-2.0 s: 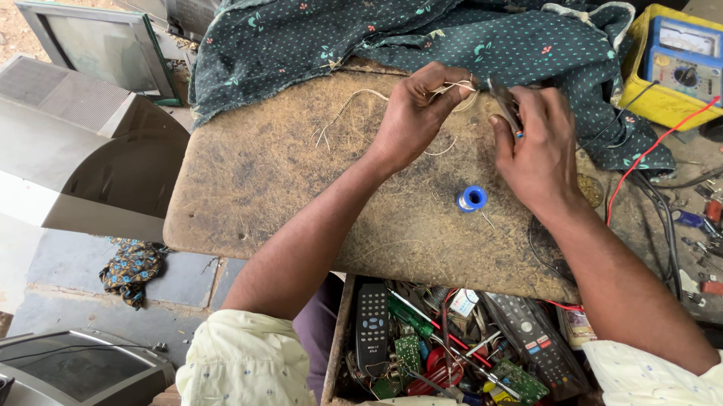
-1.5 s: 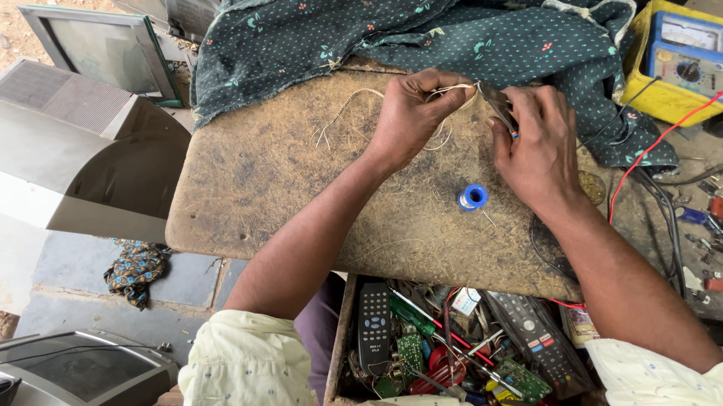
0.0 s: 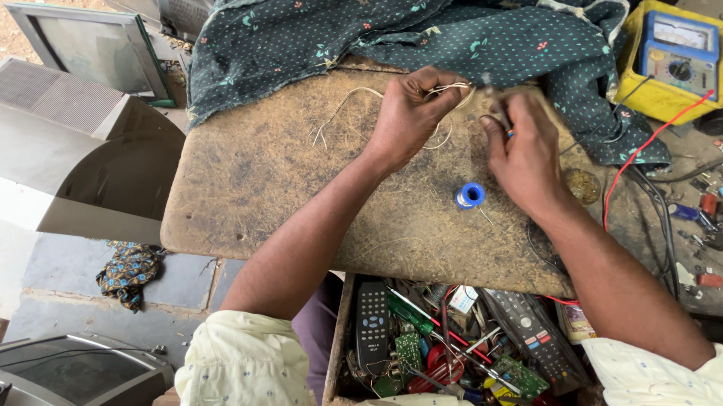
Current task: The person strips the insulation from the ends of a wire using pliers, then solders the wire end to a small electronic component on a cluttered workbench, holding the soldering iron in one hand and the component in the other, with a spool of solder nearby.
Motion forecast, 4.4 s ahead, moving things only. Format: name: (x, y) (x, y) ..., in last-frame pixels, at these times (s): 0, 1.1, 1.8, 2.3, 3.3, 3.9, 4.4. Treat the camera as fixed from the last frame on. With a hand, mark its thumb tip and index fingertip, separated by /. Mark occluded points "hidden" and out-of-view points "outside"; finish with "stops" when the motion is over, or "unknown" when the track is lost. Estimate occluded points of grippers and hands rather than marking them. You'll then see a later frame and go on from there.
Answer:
pliers with blue and red handles: (502, 114) (491, 111) (490, 112) (487, 112) (481, 114) (516, 96) (525, 104)
left hand: (461, 93)/(464, 86) (460, 93)/(464, 88) (463, 96)/(467, 91) (463, 96)/(465, 91) (476, 118)/(442, 116) (472, 97)/(441, 108) (463, 93)/(459, 92)
right hand: (485, 122)/(497, 116) (489, 126)/(498, 99) (487, 128)/(499, 115) (491, 127)/(502, 120) (482, 129)/(493, 122) (506, 107)/(520, 104) (518, 91)/(511, 89)

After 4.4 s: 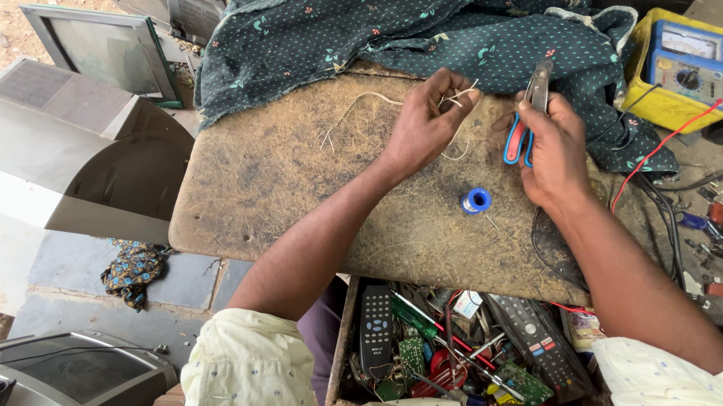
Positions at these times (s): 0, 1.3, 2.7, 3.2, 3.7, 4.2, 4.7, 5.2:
short white wire: hidden hidden hidden hidden hidden (457, 163) (470, 157) (498, 149)
pliers with blue and red handles: (531, 111) (505, 113) (500, 120) (494, 121) (516, 106) (506, 122) (505, 121) (501, 113)
left hand: (470, 98)/(466, 98) (474, 98)/(480, 92) (475, 100)/(480, 99) (486, 125)/(463, 112) (469, 96)/(440, 109) (472, 107)/(470, 100) (465, 84)/(463, 96) (453, 67)/(470, 75)
right hand: (524, 98)/(517, 96) (501, 126)/(512, 94) (498, 129)/(513, 130) (493, 134)/(506, 137) (506, 113)/(516, 117) (505, 137)/(523, 128) (492, 129)/(502, 122) (507, 118)/(509, 116)

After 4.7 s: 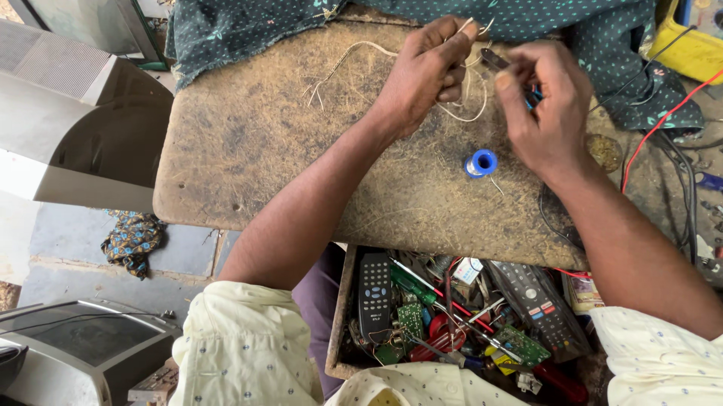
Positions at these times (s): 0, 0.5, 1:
long white wire: (390, 53) (383, 46) (353, 46)
short white wire: (474, 117) (505, 108) (545, 24)
pliers with blue and red handles: (514, 77) (510, 67) (528, 83)
left hand: (472, 34)/(469, 48) (459, 13)/(477, 24) outside/(429, 23)
right hand: (500, 85)/(511, 77) (517, 72)/(519, 70) (574, 36)/(579, 39)

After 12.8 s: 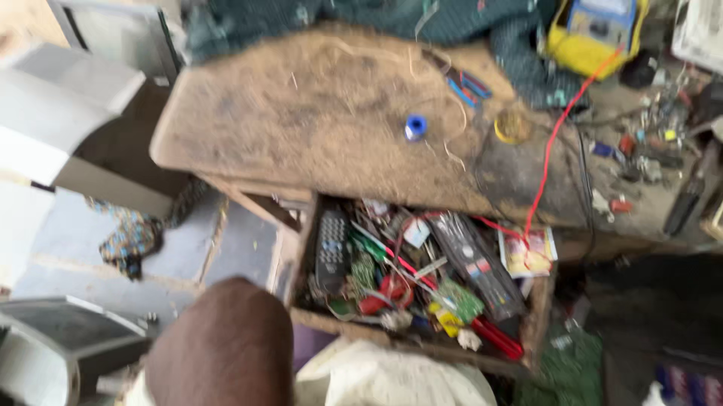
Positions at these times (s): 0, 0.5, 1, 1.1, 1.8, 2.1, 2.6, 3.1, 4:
long white wire: (367, 52) (367, 52) (359, 52) (365, 55) (386, 56) (387, 56) (386, 56) (385, 52) (394, 53)
round yellow flux tin: (512, 126) (512, 126) (512, 126) (512, 126) (516, 142) (518, 122) (502, 123) (496, 125) (495, 119)
right hand: (683, 243)/(689, 231) outside (714, 317)/outside (679, 314)/(715, 282) (508, 170)/(547, 140) (504, 156)/(545, 116) (488, 159)/(524, 116) (485, 156)/(522, 118) (578, 193)/(621, 169)

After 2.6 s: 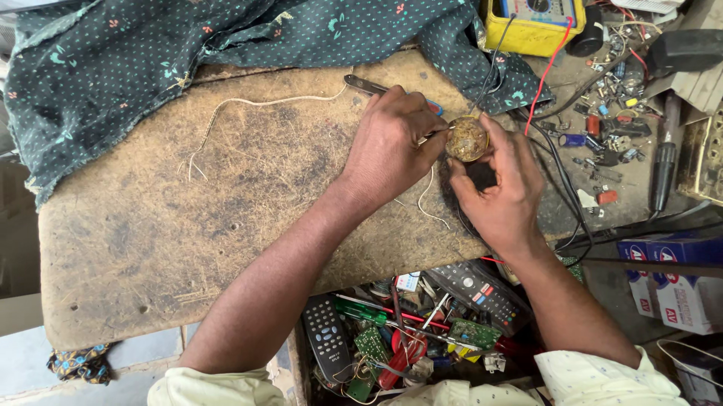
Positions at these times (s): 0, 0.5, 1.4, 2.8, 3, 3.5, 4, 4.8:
long white wire: (311, 97) (309, 97) (321, 98) hidden hidden (255, 104) (259, 100) (307, 94)
soldering iron: (665, 156) (665, 156) (665, 156) hidden hidden hidden (666, 325) (582, 224)
left hand: (438, 135)/(437, 129) (441, 133)/(439, 125) (329, 47)/(313, 54) unknown
right hand: (456, 164)/(484, 116) (452, 162)/(482, 119) (561, 184)/(602, 154) unknown

